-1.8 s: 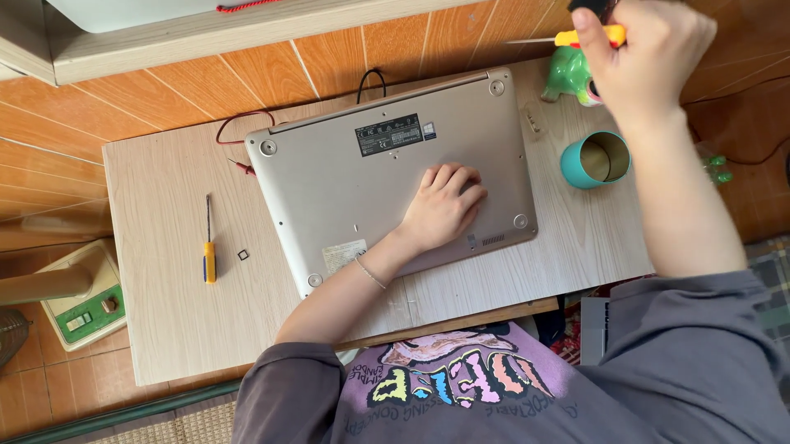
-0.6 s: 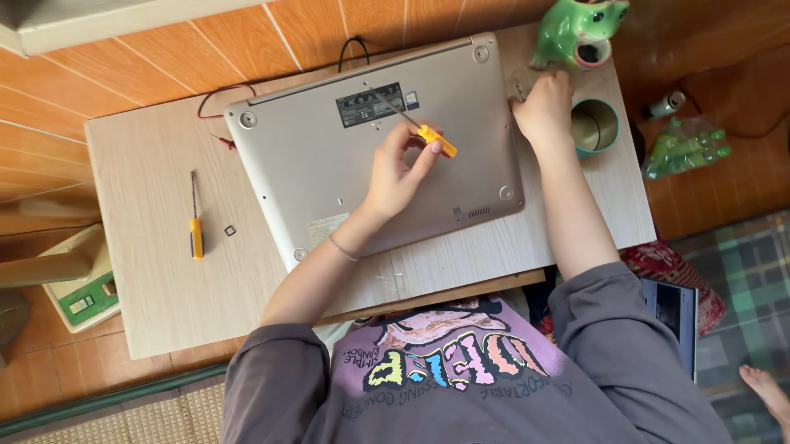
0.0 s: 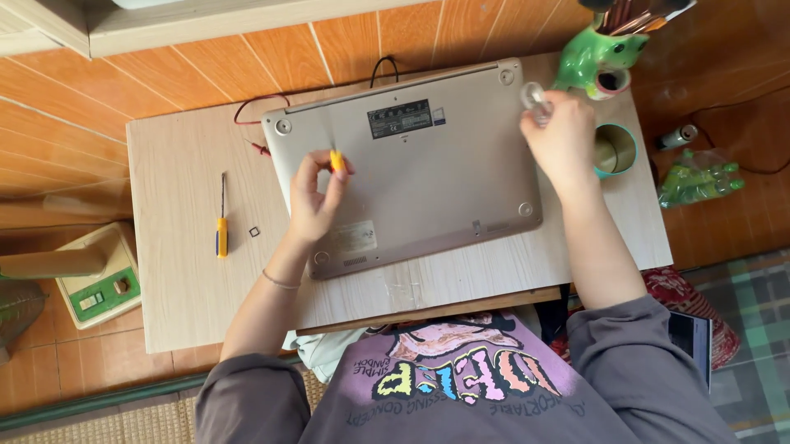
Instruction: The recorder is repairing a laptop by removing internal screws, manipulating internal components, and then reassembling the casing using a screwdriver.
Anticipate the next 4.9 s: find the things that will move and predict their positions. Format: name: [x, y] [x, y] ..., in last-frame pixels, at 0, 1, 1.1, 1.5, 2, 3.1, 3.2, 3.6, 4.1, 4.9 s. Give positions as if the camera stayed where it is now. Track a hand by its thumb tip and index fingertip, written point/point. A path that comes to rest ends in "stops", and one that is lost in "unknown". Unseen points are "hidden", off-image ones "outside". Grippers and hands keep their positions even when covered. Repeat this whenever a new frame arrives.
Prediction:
yellow and red screwdriver: [336, 155] [365, 186] [362, 183] [364, 181] [328, 168] [262, 266] [260, 266] [259, 259] [252, 247] [248, 259]
small clear plastic screw container: [536, 101] [412, 155] [413, 155] [413, 156] [452, 148] hidden hidden [535, 124] stops
left hand: [349, 171]/[344, 162] [363, 195]/[349, 185] [359, 190]/[346, 181] [363, 187]/[347, 179] [308, 169]/[307, 165] [236, 270]/[240, 266] [234, 272]/[241, 267] [230, 265]/[240, 260] [220, 253]/[229, 248] [220, 262]/[229, 262]
right hand: [524, 115]/[536, 104] [418, 174]/[416, 150] [418, 173]/[416, 150] [417, 174]/[415, 150] [450, 155]/[456, 133] [567, 130]/[564, 104] [525, 148]/[524, 121] [403, 255]/[391, 210] [393, 237]/[382, 192] [392, 225]/[380, 181]

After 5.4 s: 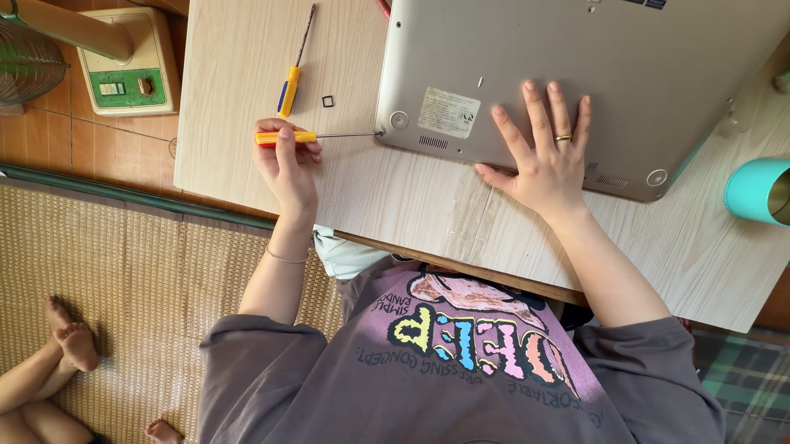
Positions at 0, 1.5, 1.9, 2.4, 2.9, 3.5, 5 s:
yellow and red screwdriver: [311, 137] [313, 145] [315, 149] [319, 152] [323, 151] [314, 144] [302, 144]
left hand: [284, 127]/[288, 130] [292, 142]/[287, 138] [296, 147]/[289, 145] [302, 153]/[295, 148] [310, 151]/[301, 149] [297, 148]/[289, 145] [280, 147]/[274, 142]
right hand: [477, 167]/[494, 109] [478, 166]/[497, 105] [479, 166]/[498, 105] [478, 163]/[496, 104] [429, 136]/[411, 109] [409, 119]/[416, 121] [401, 128]/[376, 109]

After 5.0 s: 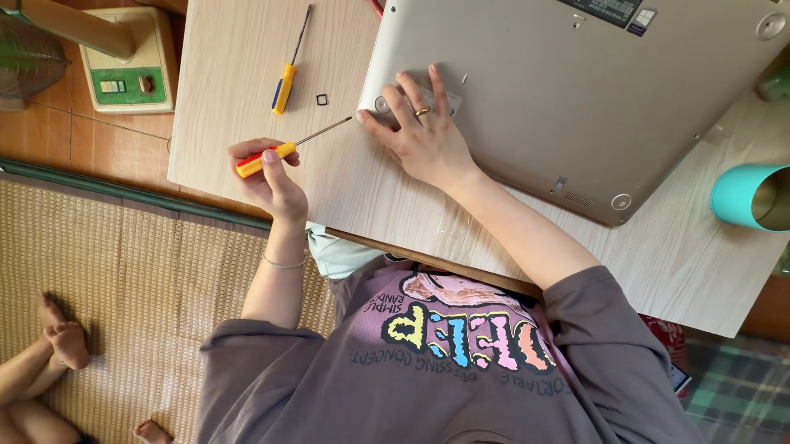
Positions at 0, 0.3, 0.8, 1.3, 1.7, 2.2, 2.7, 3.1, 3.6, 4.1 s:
yellow and red screwdriver: [290, 148] [282, 143] [329, 158] [333, 154] [331, 153] [318, 153] [333, 162] [336, 161] [349, 150] [366, 140]
left hand: [267, 151]/[263, 145] [262, 152]/[252, 144] [327, 160]/[312, 160] [334, 157]/[319, 157] [329, 155]/[315, 154] [315, 156]/[300, 155] [332, 165]/[317, 168] [336, 165]/[322, 167] [358, 171]/[350, 167] [368, 160]/[350, 158]
right hand: [390, 131]/[364, 113] [398, 132]/[370, 122] [397, 150]/[381, 128] [394, 148]/[377, 127] [396, 148]/[376, 134] [398, 149]/[381, 132] [399, 147]/[380, 130] [397, 148]/[379, 132] [397, 149]/[379, 124] [394, 150]/[378, 123]

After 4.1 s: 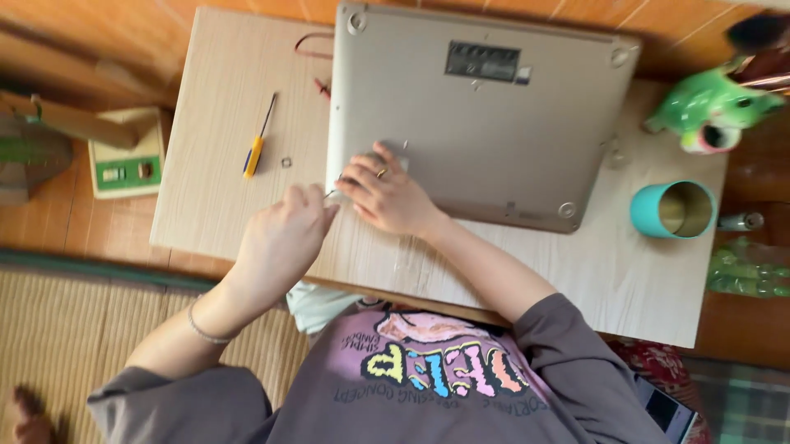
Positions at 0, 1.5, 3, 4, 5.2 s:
yellow and red screwdriver: [326, 196] [325, 188] [313, 197] [305, 197] [316, 192]
left hand: [329, 212]/[313, 212] [324, 214]/[327, 176] [290, 208]/[300, 171] [297, 198]/[292, 187] [314, 206]/[320, 180]

